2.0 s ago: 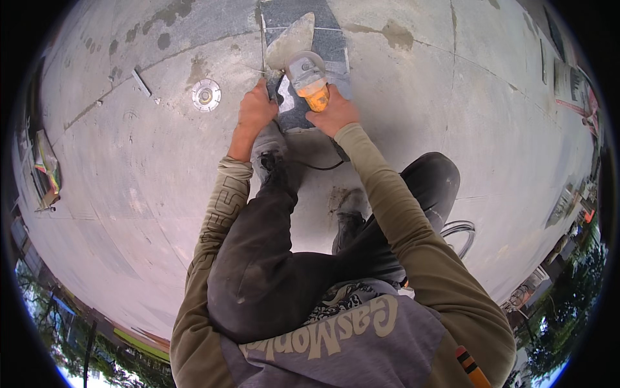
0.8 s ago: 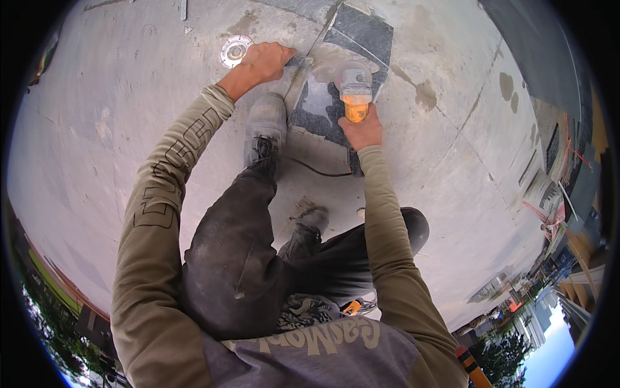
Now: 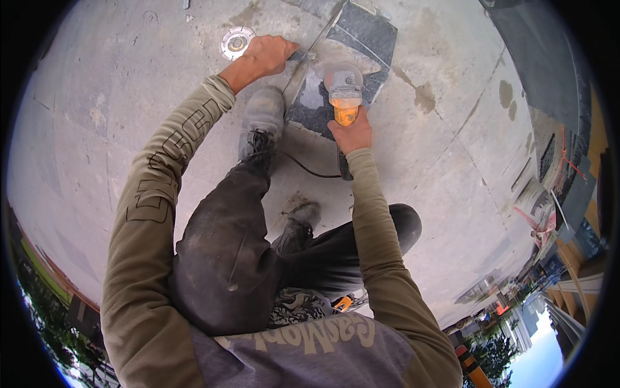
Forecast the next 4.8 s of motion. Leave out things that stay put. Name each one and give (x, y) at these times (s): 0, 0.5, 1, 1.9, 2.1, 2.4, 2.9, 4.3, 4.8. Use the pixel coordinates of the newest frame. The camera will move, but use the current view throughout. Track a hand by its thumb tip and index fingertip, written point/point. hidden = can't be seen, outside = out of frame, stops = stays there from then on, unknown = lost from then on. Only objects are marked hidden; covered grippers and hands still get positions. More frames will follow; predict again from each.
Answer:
orange angle grinder: (345, 108) (346, 109) (343, 113) (336, 113) (345, 111) (333, 113) (349, 101) (369, 95) (348, 107)
left hand: (276, 55)/(293, 46) (276, 57)/(293, 48) (278, 71)/(292, 59) (290, 82)/(290, 60) (290, 82)/(294, 59) (290, 81)/(295, 58) (286, 74)/(297, 54) stops
right hand: (333, 122)/(353, 108) (331, 121)/(351, 108) (330, 124)/(350, 110) (325, 126)/(345, 114) (331, 120)/(352, 109) (323, 125)/(343, 112) (335, 111)/(358, 98) (351, 103)/(374, 95) (340, 120)/(361, 106)

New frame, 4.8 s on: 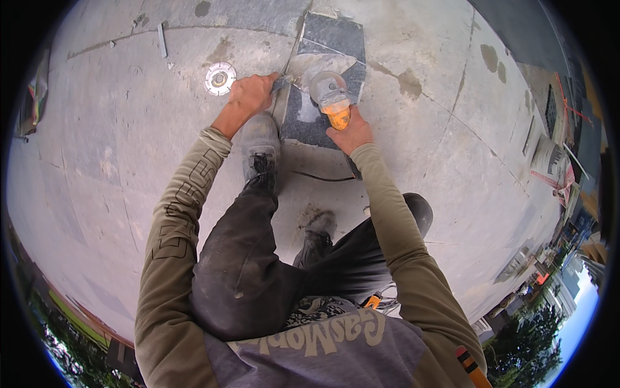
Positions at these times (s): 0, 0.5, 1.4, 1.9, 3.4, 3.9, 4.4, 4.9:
orange angle grinder: (336, 113) (345, 111) (348, 110) (359, 105) (326, 120) (334, 117) (360, 103) (329, 106)
right hand: (331, 126)/(349, 108) (335, 125)/(353, 107) (340, 125)/(358, 108) (347, 119)/(366, 105) (322, 137)/(338, 116) (327, 134)/(344, 113) (348, 115)/(368, 103) (321, 122)/(340, 104)

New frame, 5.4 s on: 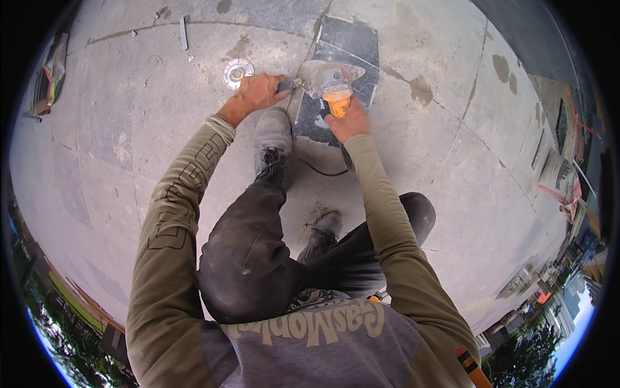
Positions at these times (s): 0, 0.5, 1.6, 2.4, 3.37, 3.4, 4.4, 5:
orange angle grinder: (338, 102) (344, 96) (349, 104) (334, 117) (360, 110) (362, 109) (356, 113) (348, 110)
left hand: (286, 94)/(281, 79) (288, 96)/(282, 83) (298, 92)/(279, 87) (296, 93)/(280, 85) (298, 88)/(280, 80) (298, 88)/(279, 79) (292, 87)/(287, 70) (290, 86)/(285, 70)
right hand: (329, 116)/(348, 101) (334, 110)/(353, 96) (338, 120)/(357, 104) (330, 132)/(347, 114) (349, 125)/(367, 111) (350, 124)/(369, 110) (348, 129)/(366, 112) (341, 127)/(360, 112)

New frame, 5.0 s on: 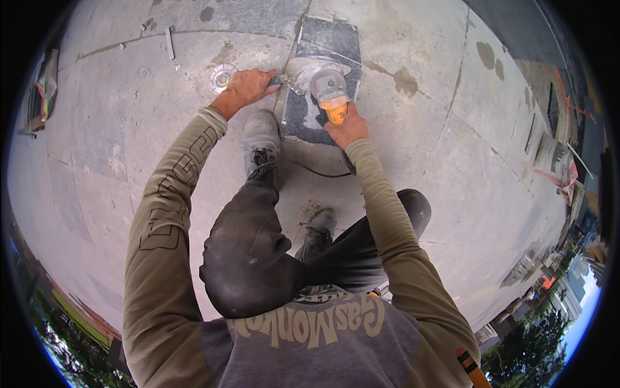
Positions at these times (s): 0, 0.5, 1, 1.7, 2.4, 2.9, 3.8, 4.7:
orange angle grinder: (334, 108) (345, 104) (332, 111) (334, 104) (336, 102) (364, 100) (343, 104) (358, 112)
pointed metal trowel: (297, 76) (298, 77) (296, 81) (295, 86) (294, 96) (296, 94) (292, 87) (295, 87)
left hand: (276, 88)/(271, 73) (277, 90)/(272, 74) (278, 97)/(272, 85) (280, 109)/(274, 96) (279, 122)/(272, 109) (276, 118)/(268, 105) (270, 105)/(265, 92) (269, 102)/(266, 86)
right hand: (328, 125)/(347, 108) (338, 119)/(356, 103) (327, 127)/(342, 109) (328, 123)/(346, 106) (330, 119)/(349, 104) (351, 113)/(370, 104) (332, 121)/(350, 104) (348, 107)/(354, 102)

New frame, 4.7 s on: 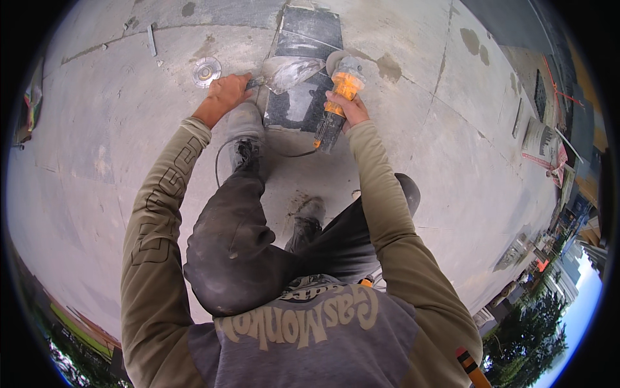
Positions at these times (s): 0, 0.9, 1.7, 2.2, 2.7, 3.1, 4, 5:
orange angle grinder: (340, 98) (319, 103) (321, 102) (326, 101) (324, 109) (322, 110) (326, 107) (316, 96)
right hand: (329, 93)/(336, 88) (311, 120)/(328, 102) (313, 121)/(331, 103) (318, 119)/(337, 101) (318, 124)/(336, 106) (317, 124)/(334, 107) (320, 122)/(338, 103) (310, 113)/(328, 96)

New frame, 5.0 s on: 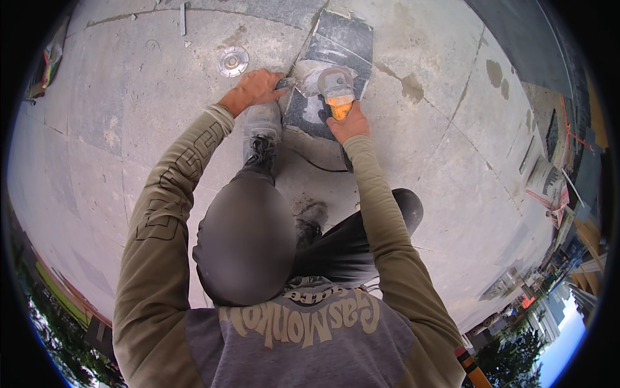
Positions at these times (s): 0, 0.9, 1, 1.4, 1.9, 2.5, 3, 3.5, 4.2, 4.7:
orange angle grinder: (339, 105) (335, 104) (332, 106) (334, 109) (336, 108) (342, 102) (334, 103) (334, 101) (351, 106) (356, 111)

